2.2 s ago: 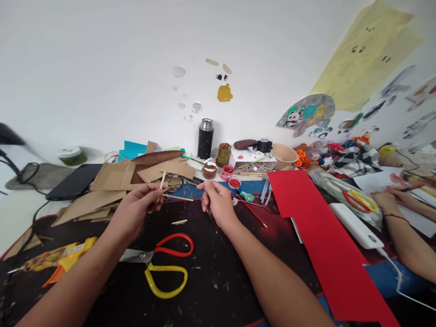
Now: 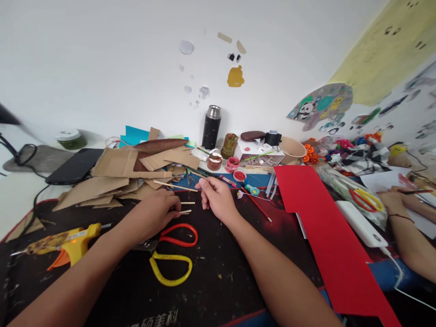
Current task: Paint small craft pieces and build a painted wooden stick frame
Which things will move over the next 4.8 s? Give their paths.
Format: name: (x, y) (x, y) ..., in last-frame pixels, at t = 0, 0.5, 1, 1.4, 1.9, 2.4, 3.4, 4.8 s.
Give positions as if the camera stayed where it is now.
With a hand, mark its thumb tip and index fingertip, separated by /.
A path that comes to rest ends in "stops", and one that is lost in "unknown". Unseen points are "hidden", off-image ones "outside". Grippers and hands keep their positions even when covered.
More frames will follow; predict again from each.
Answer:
long thin wooden stick: (176, 186) (177, 185) (176, 186) (181, 187) (185, 187) (176, 187) stops
short wooden stick piece: (185, 213) (187, 207) (185, 213) (176, 180) (186, 186) stops
left hand: (177, 211)/(177, 215) (179, 207)/(181, 211) (182, 213)/(180, 219) (173, 183)/(172, 184) (183, 190)/(183, 192) (185, 192)/(186, 194) (182, 189)/(181, 190) (182, 188)/(181, 189)
right hand: (198, 177)/(197, 189) (200, 176)/(198, 187) (198, 178)/(196, 189) (198, 178)/(196, 189) (195, 180)/(194, 191) (191, 186)/(193, 194) (191, 187)/(189, 193) (189, 191)/(187, 195)

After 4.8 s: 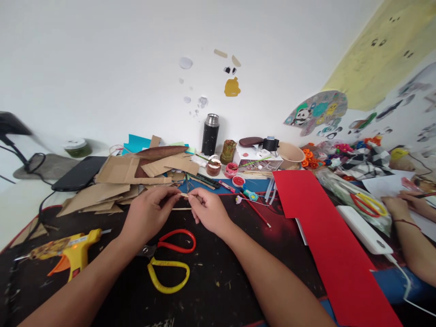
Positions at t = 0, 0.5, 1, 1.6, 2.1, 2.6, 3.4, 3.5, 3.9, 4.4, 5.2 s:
short wooden stick piece: (184, 194) (185, 195) (185, 195) (184, 194) (185, 195) (184, 195) (179, 198) (176, 196) (178, 203) (180, 201) (175, 190)
left hand: (180, 194)/(180, 195) (179, 193)/(179, 194) (179, 194)/(179, 196) (179, 195)/(178, 197) (178, 195)/(179, 196) (176, 193)/(178, 194) (182, 189)/(178, 200) (179, 187)/(174, 200) (185, 195)/(176, 208) (187, 199)/(179, 210) (183, 194)/(180, 195)
right hand: (188, 197)/(185, 201) (191, 198)/(184, 199) (191, 197)/(185, 200) (190, 195)/(184, 202) (190, 197)/(183, 203) (189, 197)/(182, 201) (181, 204)/(176, 211) (180, 204)/(176, 203) (175, 213)/(176, 191) (178, 210)/(175, 193) (186, 194)/(182, 196)

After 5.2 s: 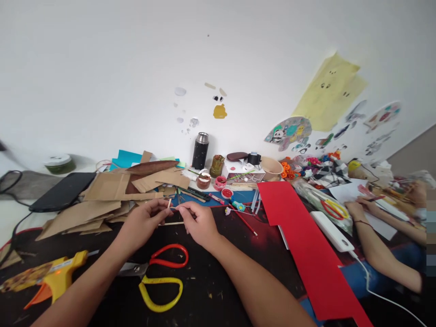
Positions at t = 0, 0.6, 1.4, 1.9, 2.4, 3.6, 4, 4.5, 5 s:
long thin wooden stick: (170, 208) (162, 209) (162, 209) (166, 208) (166, 204) (167, 201) stops
short wooden stick piece: (169, 204) (157, 197) (161, 199) (163, 200) (169, 201) (174, 205) stops
green paintbrush: hidden hidden hidden hidden hidden (214, 167) (215, 164) (223, 168) (227, 170)
left hand: (178, 208)/(173, 209) (165, 201)/(165, 201) (168, 203)/(164, 204) (172, 203)/(167, 206) (176, 204)/(172, 208) (179, 206)/(176, 216) stops
right hand: (179, 208)/(175, 210) (211, 193)/(208, 197) (195, 212)/(192, 218) (191, 214)/(189, 220) (201, 185)/(204, 175) (208, 168)/(207, 172) (209, 169)/(205, 171) (217, 166)/(214, 169) (219, 168)/(219, 174)

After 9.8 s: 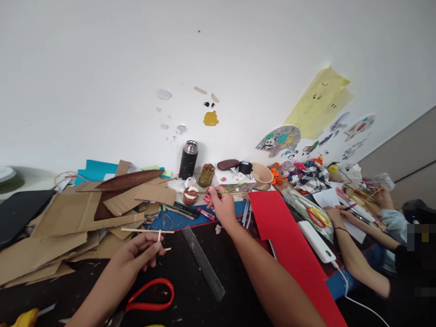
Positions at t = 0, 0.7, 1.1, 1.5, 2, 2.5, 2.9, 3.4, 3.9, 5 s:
short wooden stick piece: (159, 236) (159, 235) (159, 236) (159, 235) (158, 234) (148, 226) (149, 229) (154, 229) stops
green paintbrush: (219, 193) (216, 196) (216, 195) (215, 197) (215, 196) (195, 216) (190, 227) (194, 225) stops
left hand: (167, 241)/(162, 246) (167, 241)/(162, 245) (167, 240)/(163, 244) (166, 240)/(162, 244) (165, 239)/(161, 243) (156, 233)/(153, 229) (156, 235)/(146, 230) (161, 237)/(147, 233) (157, 236)/(142, 234) (158, 236)/(143, 234)
right hand: (210, 186)/(209, 195) (207, 192)/(205, 198) (210, 188)/(205, 198) (205, 193)/(203, 197) (210, 190)/(207, 195) (194, 208)/(191, 218) (188, 218)/(187, 230) (191, 218)/(189, 228) (189, 220)/(188, 230) (193, 217)/(192, 229)

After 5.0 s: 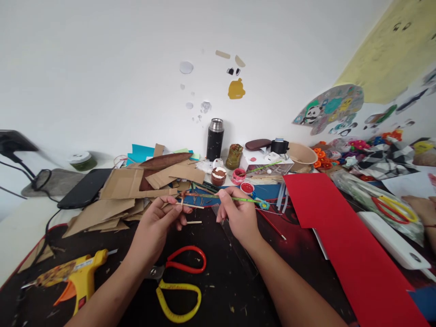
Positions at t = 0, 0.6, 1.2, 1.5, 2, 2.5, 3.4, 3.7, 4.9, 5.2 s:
short wooden stick piece: (183, 200) (181, 199) (181, 199) (182, 198) (183, 198) (183, 201) (186, 203) (185, 200) (188, 208) (188, 209)
green paintbrush: (222, 198) (222, 196) (222, 196) (222, 194) (228, 193) (222, 200) (222, 198) (228, 193) (207, 215) (208, 213)
left hand: (187, 204)/(175, 203) (184, 204)/(174, 203) (182, 208)/(175, 202) (181, 210)/(176, 204) (188, 205)/(174, 204) (190, 204)/(172, 204) (194, 209)/(176, 208) (192, 207)/(181, 200) (193, 212)/(188, 215) (194, 213)/(187, 219)
right hand: (219, 188)/(219, 202) (221, 188)/(221, 202) (221, 188)/(220, 201) (221, 186)/(221, 200) (227, 184)/(223, 196) (214, 192)/(216, 205) (215, 191)/(216, 202) (225, 185)/(222, 194) (190, 217)/(189, 215) (193, 217)/(191, 214)

